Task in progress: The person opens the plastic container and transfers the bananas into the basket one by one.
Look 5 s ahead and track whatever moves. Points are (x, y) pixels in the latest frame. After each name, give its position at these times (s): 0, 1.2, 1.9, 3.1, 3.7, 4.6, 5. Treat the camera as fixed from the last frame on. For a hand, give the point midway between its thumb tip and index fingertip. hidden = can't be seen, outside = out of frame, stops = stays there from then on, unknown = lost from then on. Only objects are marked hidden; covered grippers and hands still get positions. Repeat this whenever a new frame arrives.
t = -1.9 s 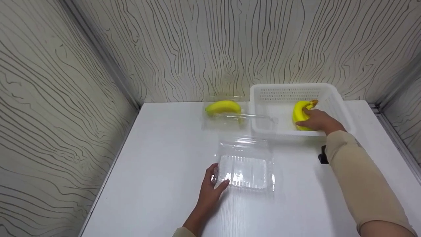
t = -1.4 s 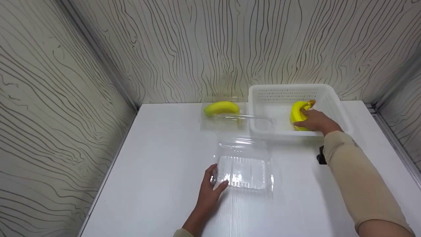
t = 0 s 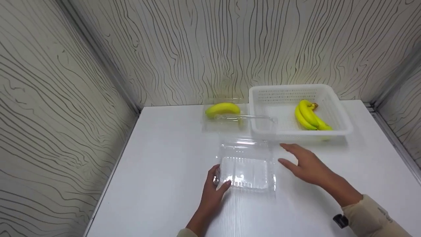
clear plastic clamshell container: (246, 162) (240, 164) (222, 165) (183, 149) (179, 144) (170, 132) (170, 132)
left hand: (229, 177) (224, 178) (202, 181) (154, 170) (149, 163) (144, 172) (181, 174)
right hand: (284, 157) (264, 177) (241, 176) (201, 167) (198, 164) (225, 166) (250, 166)

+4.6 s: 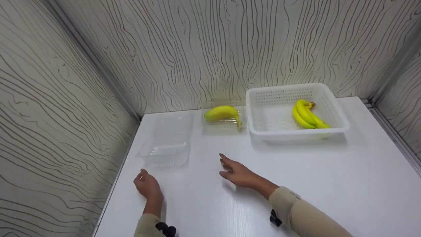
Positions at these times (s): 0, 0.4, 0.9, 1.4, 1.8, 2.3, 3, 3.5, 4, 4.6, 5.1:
clear plastic clamshell container: (223, 117) (223, 117) (223, 117) (223, 117) (223, 117) (222, 117) (220, 121) (218, 126) (219, 133) (226, 154) (247, 173)
yellow banana bunch: (223, 112) (223, 112) (223, 112) (223, 112) (223, 112) (223, 112) (220, 115) (217, 121) (219, 129) (226, 149) (247, 167)
left hand: (146, 178) (182, 179) (216, 176) (216, 176) (213, 174) (214, 172) (205, 144) (202, 136) (204, 145) (211, 166) (229, 181)
right hand: (224, 168) (249, 168) (256, 166) (250, 157) (236, 135) (243, 119) (241, 124) (241, 131) (242, 140) (252, 160) (275, 178)

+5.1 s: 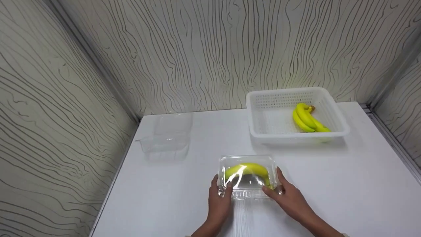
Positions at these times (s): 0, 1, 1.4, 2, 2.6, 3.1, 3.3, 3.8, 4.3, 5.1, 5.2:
clear plastic clamshell container: (247, 176) (261, 179) stops
yellow banana bunch: (248, 170) (262, 172) (263, 172) (260, 172) stops
left hand: (230, 183) (243, 190) stops
right hand: (276, 181) (291, 185) (288, 185) (263, 191) (261, 189) stops

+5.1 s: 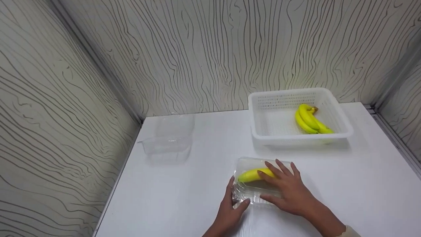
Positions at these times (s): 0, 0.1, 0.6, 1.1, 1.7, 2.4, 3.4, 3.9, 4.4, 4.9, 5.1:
right hand: (262, 189) (263, 189) (263, 189) (263, 189) (269, 189) (273, 187) (273, 181) (275, 179) (280, 172) (287, 144) (287, 134)

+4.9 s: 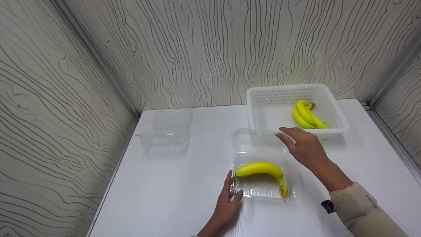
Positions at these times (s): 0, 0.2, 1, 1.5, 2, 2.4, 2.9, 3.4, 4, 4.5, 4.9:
clear plastic clamshell container: (262, 169) (262, 167) (257, 166) (255, 166) (248, 165) stops
yellow banana bunch: (262, 169) (262, 169) (258, 169) (256, 169) (249, 166) (248, 167) (248, 167) (248, 166) (252, 160) (278, 133) (296, 106)
right hand: (284, 138) (284, 129) (280, 123) (275, 146) (252, 177) (254, 171) (257, 171) (257, 171) (259, 163) (286, 137) (305, 110)

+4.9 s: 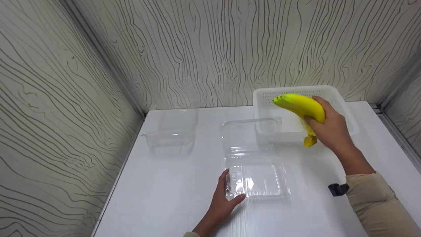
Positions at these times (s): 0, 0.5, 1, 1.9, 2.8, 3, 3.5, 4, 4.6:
yellow banana bunch: (304, 107) (296, 98) (288, 107) (285, 111) stops
right hand: (313, 112) (306, 105) (298, 118) (291, 120) stops

